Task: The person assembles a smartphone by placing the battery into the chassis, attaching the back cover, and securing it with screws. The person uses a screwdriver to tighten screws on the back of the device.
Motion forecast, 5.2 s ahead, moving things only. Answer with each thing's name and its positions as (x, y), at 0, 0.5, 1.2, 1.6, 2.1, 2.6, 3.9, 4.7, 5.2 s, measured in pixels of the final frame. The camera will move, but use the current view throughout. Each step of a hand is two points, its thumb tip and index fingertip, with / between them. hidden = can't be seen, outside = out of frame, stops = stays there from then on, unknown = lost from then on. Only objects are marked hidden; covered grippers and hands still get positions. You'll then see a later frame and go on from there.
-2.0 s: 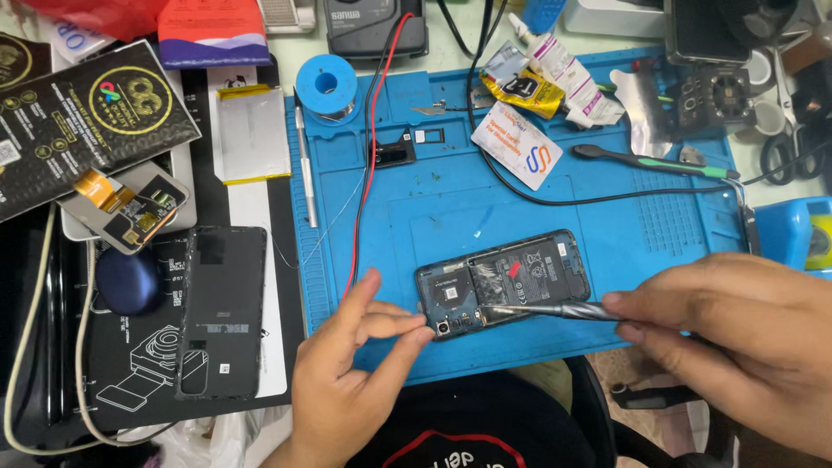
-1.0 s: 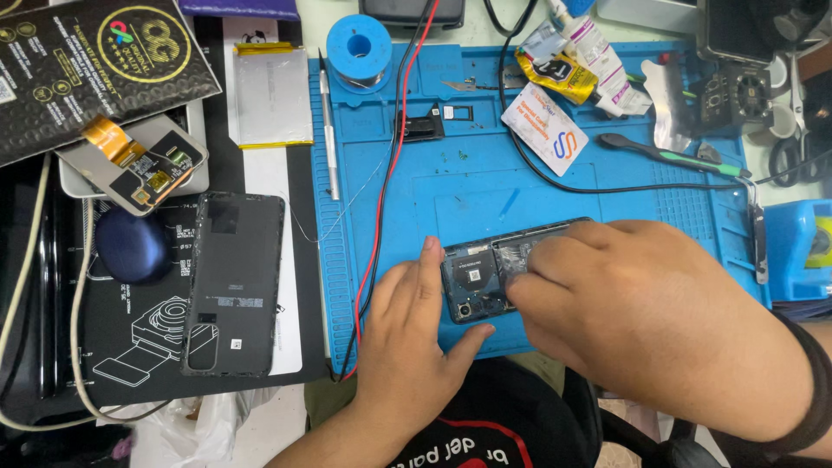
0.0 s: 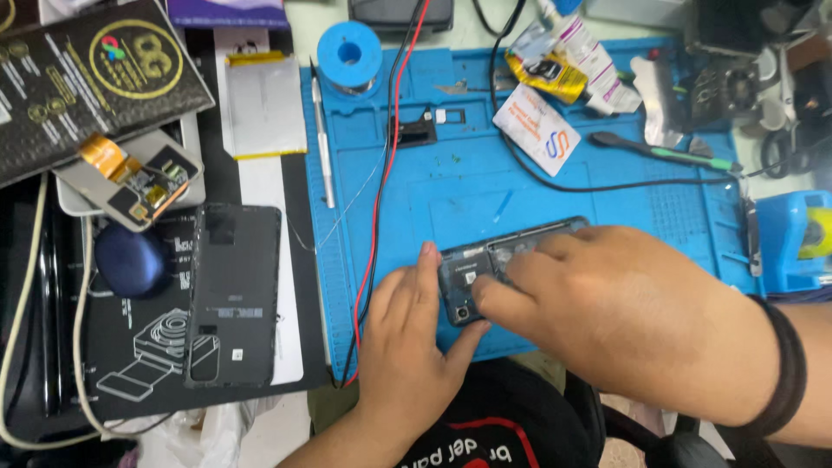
silver precision screwdriver: hidden hidden hidden (538, 184) (564, 224) (557, 309) (543, 329) (536, 308) (523, 312)
left hand: (480, 328)/(423, 245) (481, 332)/(421, 249) (484, 330)/(425, 249) (488, 331)/(425, 245) (461, 325)/(400, 245) (456, 347)/(386, 229) (450, 359)/(422, 285) (481, 335)/(406, 229) (485, 329)/(419, 230)
right hand: (535, 323)/(510, 298) (532, 329)/(534, 307) (538, 333)/(534, 313) (542, 199)/(559, 173) (573, 239)/(582, 215) (580, 322)/(580, 293) (564, 339)/(567, 316) (573, 350)/(576, 322) (560, 354)/(561, 330)

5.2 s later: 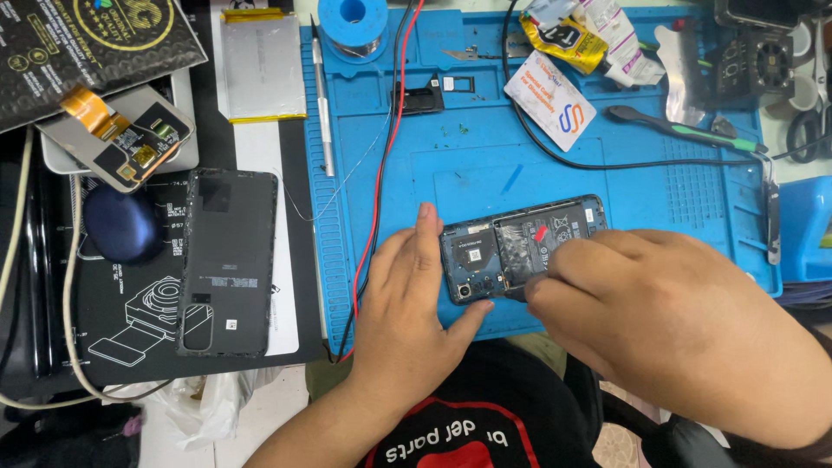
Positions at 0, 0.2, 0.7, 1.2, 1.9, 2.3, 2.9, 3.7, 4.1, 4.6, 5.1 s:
silver precision screwdriver: (523, 291) hidden hidden hidden hidden hidden (680, 211) hidden hidden hidden (669, 212)
small black camera lens cover: (421, 99) (421, 99) (421, 99) (421, 99) (421, 99) (421, 99) (421, 99) (419, 103) (459, 94) (545, 210) (469, 285)
left hand: (484, 307)/(420, 203) (482, 303)/(422, 204) (463, 304)/(407, 215) (464, 241)/(409, 170) (455, 303)/(395, 215) (444, 302)/(390, 212) (468, 308)/(403, 219) (478, 300)/(407, 207) (480, 305)/(411, 210) (481, 310)/(414, 211) (466, 318)/(402, 200)
right hand: (558, 334)/(560, 310) (573, 331)/(548, 300) (530, 332)/(508, 296) (464, 306)/(459, 281) (499, 327)/(516, 316) (486, 337)/(507, 325) (691, 226)/(698, 204) (430, 132)/(421, 98) (469, 126)/(465, 81) (548, 243)/(552, 201) (495, 308)/(490, 279)

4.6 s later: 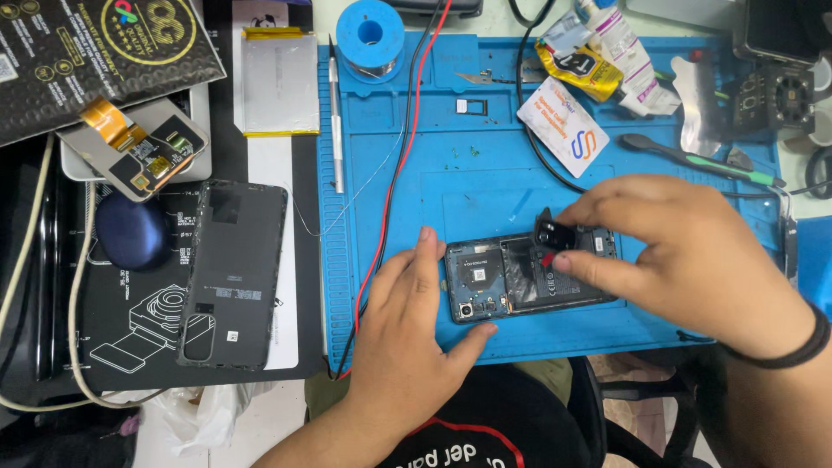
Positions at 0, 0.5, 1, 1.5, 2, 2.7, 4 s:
silver precision screwdriver: hidden (682, 241) (682, 241) (682, 241) (682, 241) (663, 238) (545, 255)
small black camera lens cover: (556, 235) (476, 308) (476, 309) (476, 308) (482, 308) (475, 303) (475, 303)
left hand: (488, 333)/(423, 230) (472, 340)/(411, 219) (458, 319)/(415, 218) (456, 322)/(437, 242) (445, 339)/(462, 275) (453, 309)/(442, 276) (446, 293)/(386, 236)
right hand: (558, 268)/(563, 225) (502, 332)/(498, 302) (493, 331)/(492, 302) (503, 322)/(498, 295) (494, 328)/(495, 288) (675, 258)/(677, 236) (565, 273)/(552, 247)

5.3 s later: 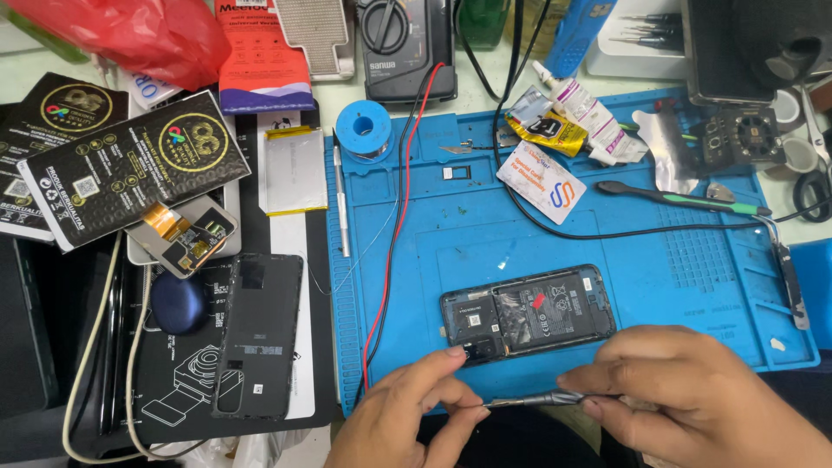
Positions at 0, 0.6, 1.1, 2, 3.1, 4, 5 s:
silver precision screwdriver: (559, 398) (580, 342) (538, 310) hidden (511, 227) (555, 329) (548, 370)
left hand: (478, 417)/(457, 351) (508, 406)/(474, 326) (515, 398)/(494, 345) (525, 415)/(498, 349) (487, 387)/(475, 361) (460, 363)/(387, 281) (466, 408)/(378, 367)
right hand: (595, 416)/(568, 392) (638, 371)/(618, 351) (574, 349)/(570, 323) (550, 331)/(545, 307) (511, 239)/(522, 217) (584, 343)/(585, 313) (585, 367)/(572, 347)

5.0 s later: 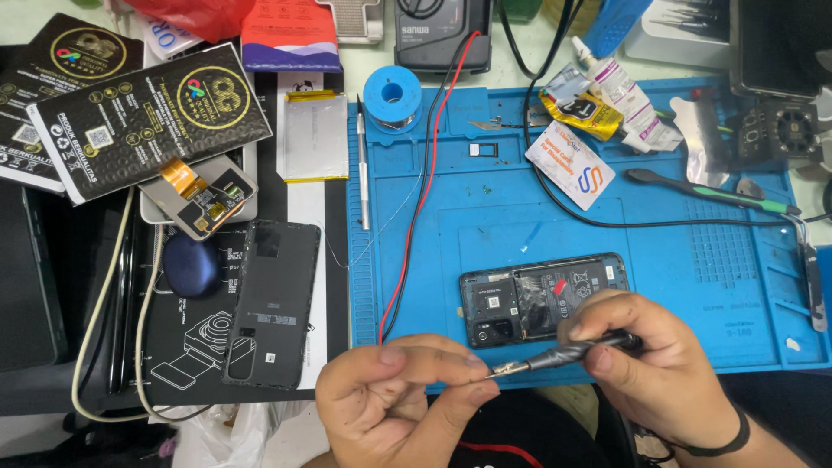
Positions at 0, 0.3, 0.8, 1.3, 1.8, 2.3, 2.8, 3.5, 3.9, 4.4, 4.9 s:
silver precision screwdriver: (562, 356) (558, 357) (575, 340) (529, 312) hidden hidden hidden (534, 199) (570, 281) (574, 308) (579, 324)
left hand: (482, 388)/(397, 341) (486, 384)/(408, 338) (496, 393)/(405, 302) (525, 392)/(440, 265) (511, 364)/(426, 261) (506, 356)/(431, 261) (499, 355)/(428, 265) (492, 339)/(421, 266) (472, 322)/(409, 245) (486, 335)/(417, 248) (499, 350)/(451, 252)
right hand: (598, 355)/(585, 335) (600, 342)/(576, 341) (606, 355)/(604, 327) (555, 338)/(562, 319) (549, 335)/(524, 313) (538, 348)/(525, 320) (540, 359)/(518, 326) (536, 213)/(543, 193) (599, 285)/(598, 270) (596, 318)/(594, 298) (602, 329)/(606, 314)

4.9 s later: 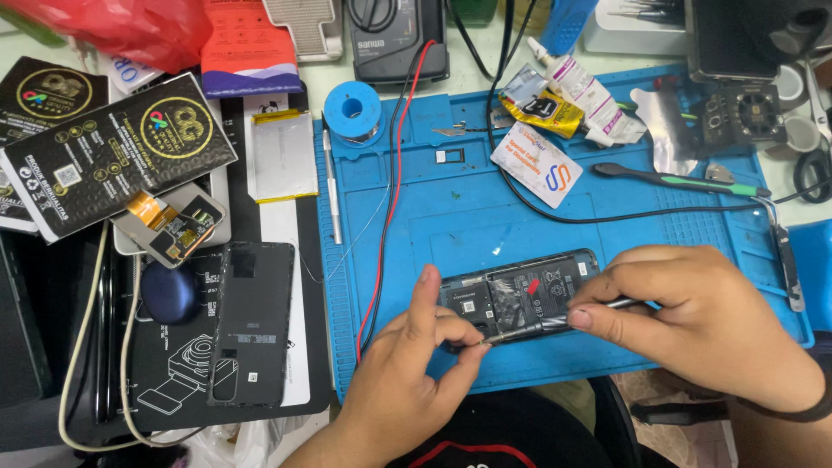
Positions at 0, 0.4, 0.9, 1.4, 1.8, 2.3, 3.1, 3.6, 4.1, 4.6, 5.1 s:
silver precision screwdriver: (559, 321) (563, 313) (517, 332) hidden hidden hidden (532, 308) (542, 332) (546, 338) (549, 344) (565, 359)
left hand: (481, 352)/(421, 260) (499, 363)/(417, 263) (478, 367)/(400, 284) (477, 358)/(406, 280) (475, 359)/(404, 283) (474, 363)/(401, 284) (469, 351)/(450, 327) (467, 364)/(457, 351) (472, 369)/(460, 360) (477, 371)/(466, 364) (499, 410)/(477, 345)
right hand: (581, 324)/(585, 309) (579, 313)/(582, 306) (538, 371)/(535, 348) (520, 383)/(495, 360) (519, 381)/(505, 359) (502, 360)/(504, 343) (537, 320)/(547, 295) (559, 331)/(561, 324) (568, 347)/(569, 333) (571, 351)/(573, 336) (587, 371)/(589, 343)

